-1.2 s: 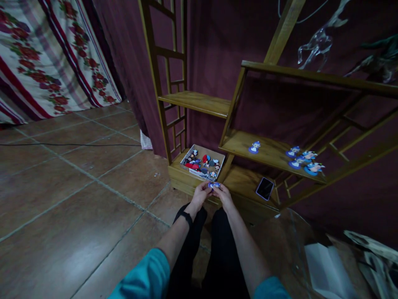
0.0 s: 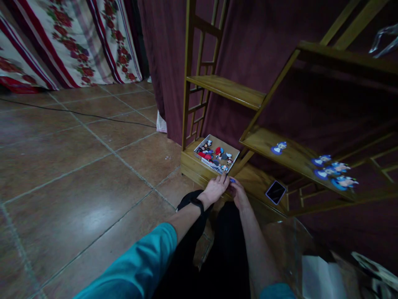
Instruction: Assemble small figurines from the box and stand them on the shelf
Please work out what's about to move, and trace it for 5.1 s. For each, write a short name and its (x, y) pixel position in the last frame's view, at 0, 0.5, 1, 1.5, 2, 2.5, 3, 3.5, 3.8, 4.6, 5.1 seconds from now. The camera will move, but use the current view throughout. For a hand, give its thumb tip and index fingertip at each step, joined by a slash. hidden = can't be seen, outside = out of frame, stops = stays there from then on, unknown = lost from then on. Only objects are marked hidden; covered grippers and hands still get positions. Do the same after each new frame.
left hand: (227, 186)/(231, 179) (226, 185)/(231, 180) (223, 187)/(229, 181) (226, 185)/(226, 179) (228, 186)/(228, 182) (227, 184)/(227, 179) (228, 186)/(224, 179) (228, 186)/(223, 179) (228, 187)/(222, 180) (227, 184)/(224, 179) (227, 184)/(227, 180)

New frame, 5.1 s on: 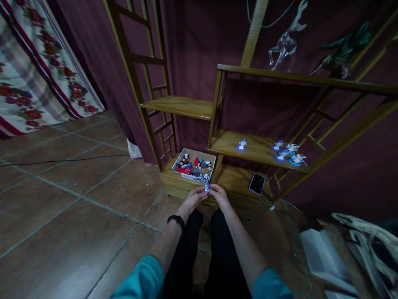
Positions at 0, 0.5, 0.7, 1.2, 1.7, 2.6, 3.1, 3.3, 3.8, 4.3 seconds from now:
white and purple figurine on a purple base: (207, 187) (205, 189) (206, 189) (205, 188) (208, 189) (236, 175) (263, 145) stops
right hand: (208, 190)/(208, 186) (209, 189)/(208, 187) (209, 189)/(208, 187) (208, 189)/(207, 185) (210, 187)/(209, 184) (236, 177)/(236, 170) (263, 145)/(265, 140) (261, 147)/(262, 143) (262, 150)/(262, 143) (248, 172)/(243, 165)

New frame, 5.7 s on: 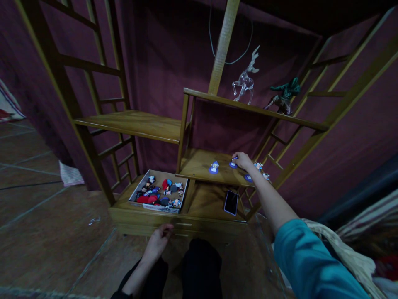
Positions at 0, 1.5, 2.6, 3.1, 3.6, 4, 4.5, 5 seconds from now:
small white figurine with a purple hat: hidden hidden hidden hidden (165, 195) (165, 196) (168, 188) (168, 185)
round red figurine base: hidden (152, 200) (152, 200) (152, 200) (154, 197) (155, 194) (157, 191) (163, 191)
left hand: (174, 231)/(175, 229) (141, 196)/(139, 193) (125, 191)/(123, 187) (129, 190)/(126, 187) (149, 194)/(151, 192) (151, 200)/(150, 197) (156, 191)/(154, 190) (162, 190)/(161, 190)
right hand: (235, 162)/(233, 159) (168, 199)/(165, 199) (159, 191)/(154, 188) (156, 192)/(155, 188) (166, 191)/(167, 190) (165, 191)/(168, 189) (166, 188)/(169, 185) (166, 187)/(169, 184)

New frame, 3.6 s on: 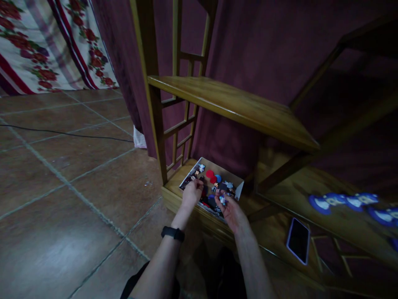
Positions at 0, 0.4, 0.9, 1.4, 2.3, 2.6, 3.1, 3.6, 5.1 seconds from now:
small white figurine with a purple hat: (222, 199) (223, 202) (228, 192) (227, 188) stops
round red figurine base: (204, 190) (206, 188) (209, 186) (217, 189) (218, 191) (218, 193) (218, 189) stops
left hand: (202, 187)/(204, 185) (203, 195)/(203, 193) (211, 188)/(209, 186) (220, 193)/(217, 190) (218, 188)/(217, 190) (218, 187)/(218, 190) (218, 191)/(217, 189) (224, 193)/(220, 189) (223, 191)/(220, 190)
right hand: (225, 195)/(225, 193) (225, 196)/(226, 192) (227, 193)/(228, 188) stops

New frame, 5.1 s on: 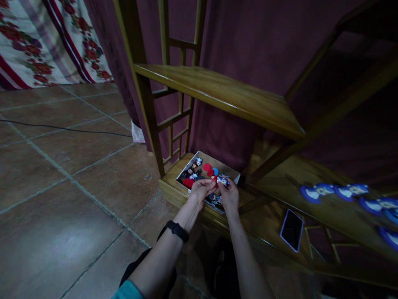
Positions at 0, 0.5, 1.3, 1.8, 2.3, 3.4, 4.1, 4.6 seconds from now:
small white figurine with a purple hat: (223, 180) (222, 182) (223, 181) (216, 179) (215, 179) (217, 215) (214, 246) (220, 252)
round red figurine base: (215, 180) (214, 182) (215, 180) (214, 185) (213, 185) (214, 225) (211, 259) (217, 266)
left hand: (217, 183)/(215, 182) (217, 183)/(214, 183) (219, 184)/(215, 184) (212, 182)/(212, 184) (211, 184)/(211, 184) (212, 219)/(210, 215) (210, 250)/(207, 245) (220, 270)/(216, 249)
right hand: (220, 182)/(222, 178) (220, 184)/(221, 178) (221, 184)/(222, 178) (218, 185)/(219, 177) (216, 185)/(215, 183) (220, 228)/(220, 214) (217, 271)/(216, 253) (224, 269)/(218, 251)

